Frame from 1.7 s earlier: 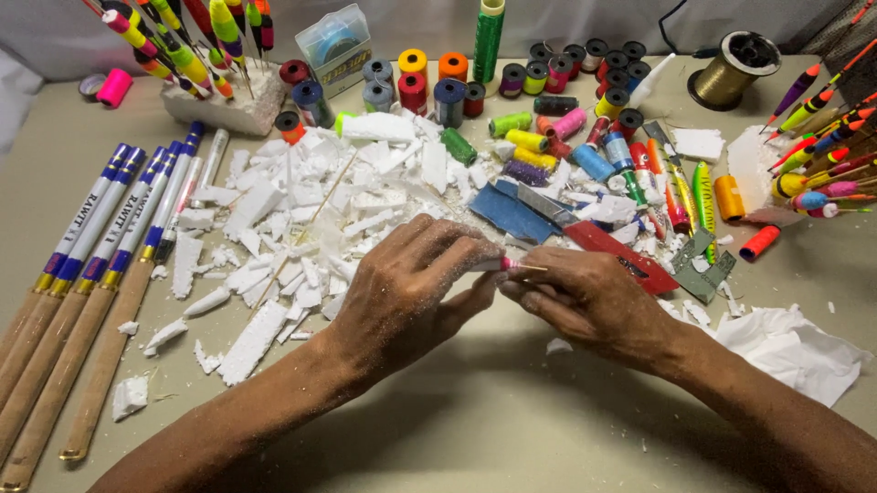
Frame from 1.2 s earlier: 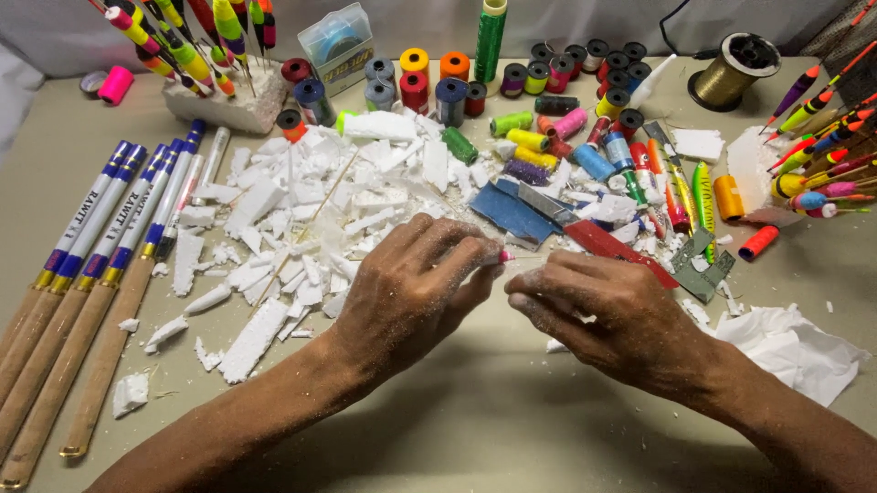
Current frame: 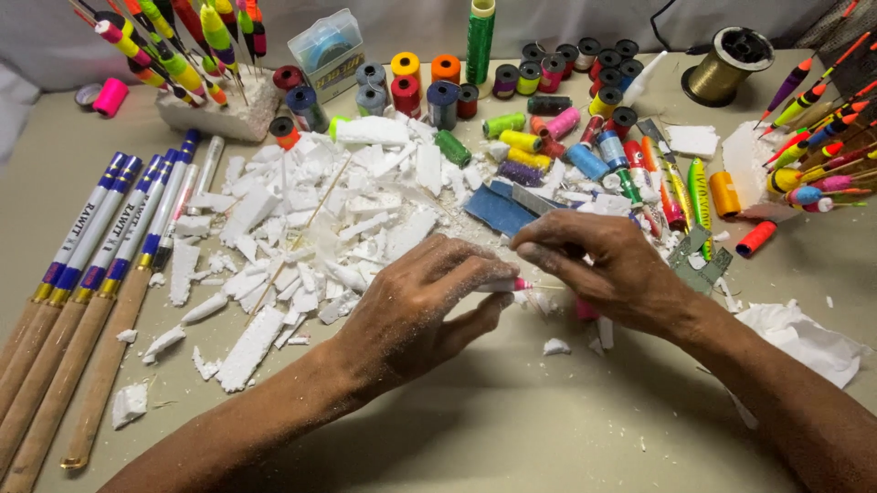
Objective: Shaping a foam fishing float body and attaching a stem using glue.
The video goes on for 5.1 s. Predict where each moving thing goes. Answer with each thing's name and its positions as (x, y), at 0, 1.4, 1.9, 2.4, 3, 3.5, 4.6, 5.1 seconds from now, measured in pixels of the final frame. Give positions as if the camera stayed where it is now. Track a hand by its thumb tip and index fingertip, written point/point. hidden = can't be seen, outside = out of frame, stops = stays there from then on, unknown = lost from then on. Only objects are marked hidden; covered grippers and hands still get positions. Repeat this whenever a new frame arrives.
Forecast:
white foam float with pink tip and stem: (502, 285) (487, 276) (492, 273) (488, 271) (485, 259) (500, 283) (487, 266) (503, 289)
small pink thread spool: (586, 310) hidden hidden (602, 279) hidden hidden hidden hidden
left hand: (502, 298)/(510, 272) (496, 283)/(492, 264) (500, 284)/(502, 260) (491, 269)/(483, 268) (483, 262)/(478, 259) (498, 287)/(497, 279) (483, 270)/(481, 260) (503, 295)/(499, 287)
right hand: (527, 257)/(513, 247) (516, 293)/(507, 279) (523, 270)/(509, 252) (527, 274)/(515, 258) (505, 315)/(493, 304) (525, 247)/(516, 240) (502, 305)/(492, 283) (522, 255)/(511, 245)

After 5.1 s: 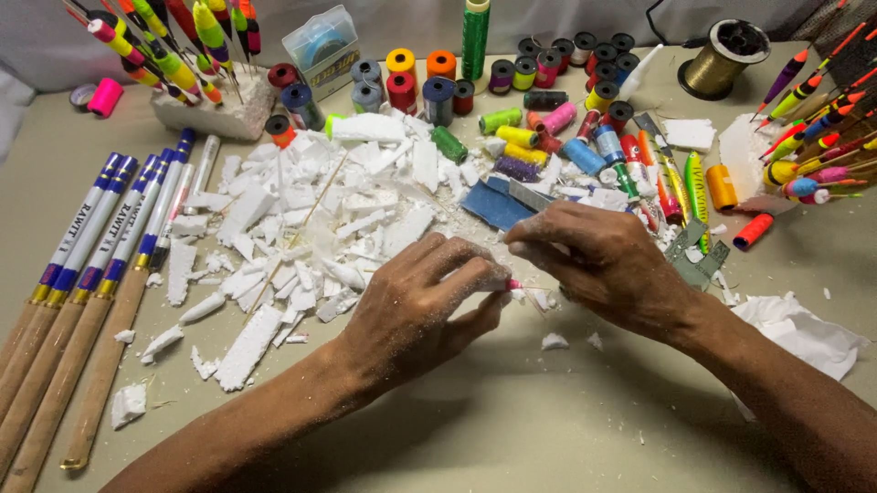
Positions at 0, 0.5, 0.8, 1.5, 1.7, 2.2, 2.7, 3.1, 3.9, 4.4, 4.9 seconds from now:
white foam float with pink tip and stem: (500, 285) (482, 259) (499, 280) (498, 278) (494, 277) (492, 272) (482, 259) (495, 276) (491, 280) (485, 271) (480, 261)
small pink thread spool: hidden hidden hidden hidden hidden hidden hidden (548, 271) hidden hidden (553, 251)
left hand: (500, 291)/(496, 283) (483, 261)/(475, 257) (499, 287)/(495, 278) (498, 280)/(497, 274) (499, 282)/(497, 273) (491, 273)/(487, 269) (482, 261)/(475, 259) (495, 282)/(493, 272) (501, 289)/(493, 273) (489, 273)/(479, 268) (485, 267)/(477, 260)
right hand: (519, 251)/(508, 241) (506, 306)/(497, 296) (522, 248)/(510, 238) (525, 259)/(517, 245) (516, 255)/(507, 245) (526, 272)/(518, 261) (502, 308)/(496, 301) (526, 249)/(517, 239) (522, 256)/(513, 243) (522, 291)/(510, 282) (505, 304)/(496, 291)

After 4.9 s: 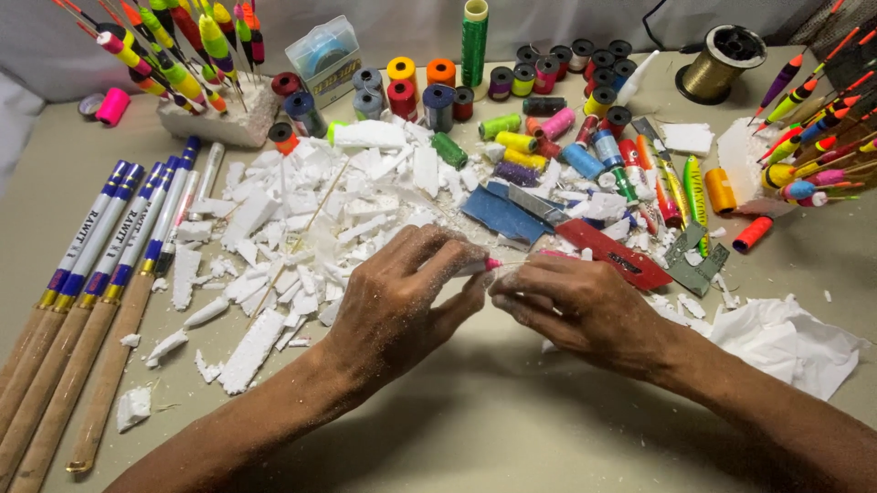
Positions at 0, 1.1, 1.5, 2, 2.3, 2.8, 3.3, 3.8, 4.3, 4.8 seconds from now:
white foam float with pink tip and stem: (478, 266) (485, 275) (478, 270) (479, 262) (492, 275) (492, 278) (501, 288) (485, 263) (498, 288) (483, 271)
small pink thread spool: (551, 255) hidden hidden (543, 260) (556, 267) (576, 279) (568, 268) (559, 257) hidden hidden
left hand: (483, 271)/(475, 264) (491, 272)/(481, 273) (484, 264)/(480, 262) (482, 269)/(486, 258) (492, 282)/(495, 270) (495, 283)/(497, 273) (498, 291)/(505, 285) (491, 270)/(487, 258) (504, 295)/(509, 285) (488, 279)/(492, 262)
right hand: (504, 308)/(495, 295) (525, 276)/(522, 262) (504, 299)/(490, 280) (504, 310)/(500, 302) (537, 284)/(524, 265) (519, 284)/(502, 266) (538, 272)/(523, 256) (508, 313)/(497, 297) (526, 250)/(517, 239) (520, 299)/(511, 286)

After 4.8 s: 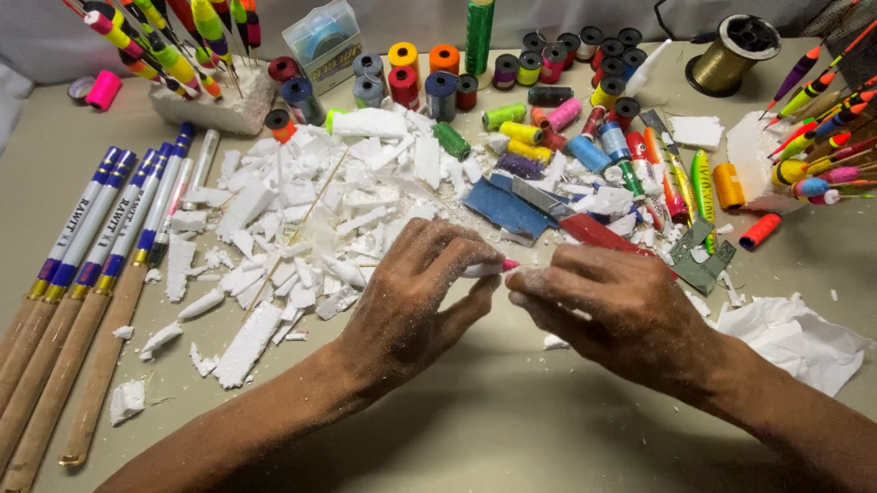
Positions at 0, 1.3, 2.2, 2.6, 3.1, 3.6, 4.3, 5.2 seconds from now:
white foam float with pink tip and stem: (486, 268) (486, 271) (472, 263) (492, 287) (479, 263) (480, 266) (481, 274) (476, 267)
left hand: (491, 277)/(496, 259) (498, 284)/(499, 261) (492, 271)/(490, 254) (511, 301)/(507, 280) (491, 275)/(491, 255) (501, 279)/(495, 258) (504, 286)/(492, 270) (490, 272)/(491, 255)
right hand: (524, 298)/(515, 284) (524, 282)/(511, 270) (515, 302)/(510, 293) (537, 259)/(517, 244) (519, 305)/(512, 293) (520, 291)/(508, 278) (524, 281)/(512, 265) (519, 301)/(505, 288)

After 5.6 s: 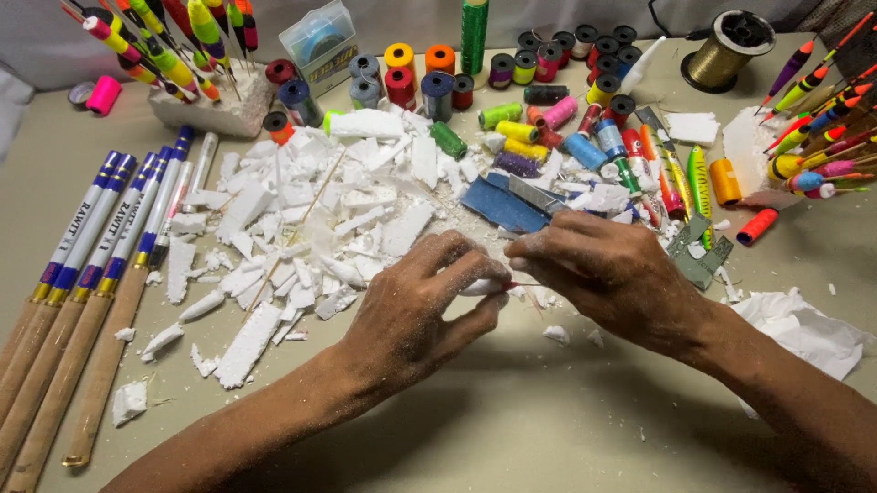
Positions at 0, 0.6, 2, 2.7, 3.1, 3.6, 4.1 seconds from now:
white foam float with pink tip and stem: (486, 286) (475, 271) (470, 259) (478, 270) (478, 276) (473, 267) (489, 288)
left hand: (498, 296)/(501, 281) (489, 279)/(489, 264) (486, 272)/(492, 228) (491, 279)/(499, 260) (495, 285)/(495, 264) (492, 275)/(498, 252) (503, 302)/(514, 285)
right hand: (529, 265)/(510, 248) (524, 297)/(508, 286) (514, 297)/(505, 284) (522, 277)/(508, 259) (520, 294)/(513, 279) (511, 295)/(499, 275) (535, 259)/(515, 245)

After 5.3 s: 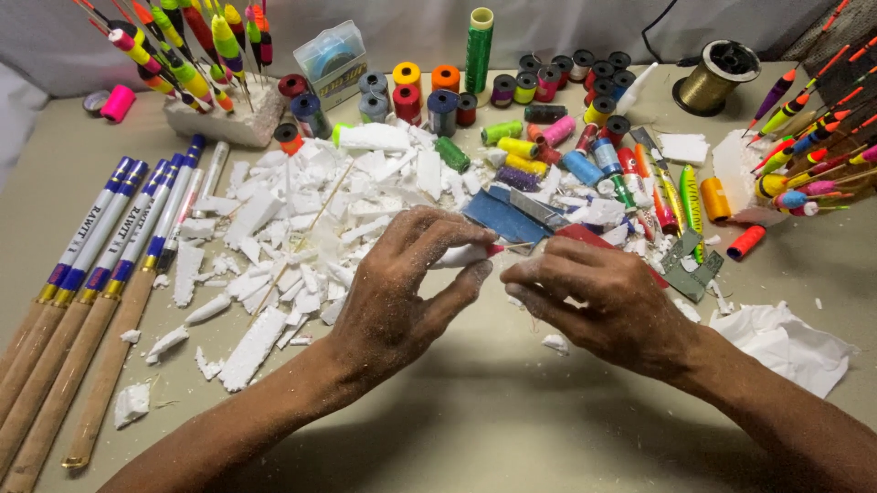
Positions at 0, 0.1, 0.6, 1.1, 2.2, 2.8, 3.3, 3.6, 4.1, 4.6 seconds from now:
white foam float with pink tip and stem: (466, 255) (467, 257) (484, 279) (477, 278) (480, 281) (485, 287) (472, 269) (482, 278) (479, 285) (470, 268)
small pink thread spool: hidden hidden hidden (592, 282) hidden hidden hidden hidden (584, 279) (571, 297)
left hand: (484, 266)/(488, 236) (481, 266)/(486, 241) (495, 292)/(511, 274) (489, 290)/(500, 273) (494, 279)/(509, 276) (495, 301)/(507, 283) (481, 279)/(491, 260) (488, 293)/(504, 272) (486, 301)/(504, 282) (480, 280)/(487, 260)
right hand: (517, 294)/(504, 282) (521, 296)/(509, 282) (524, 268)/(514, 254) (530, 270)/(519, 252) (529, 264)/(511, 253) (532, 272)/(515, 255) (517, 293)/(507, 280) (528, 261)/(515, 250) (531, 273)/(516, 254) (521, 290)/(503, 278)

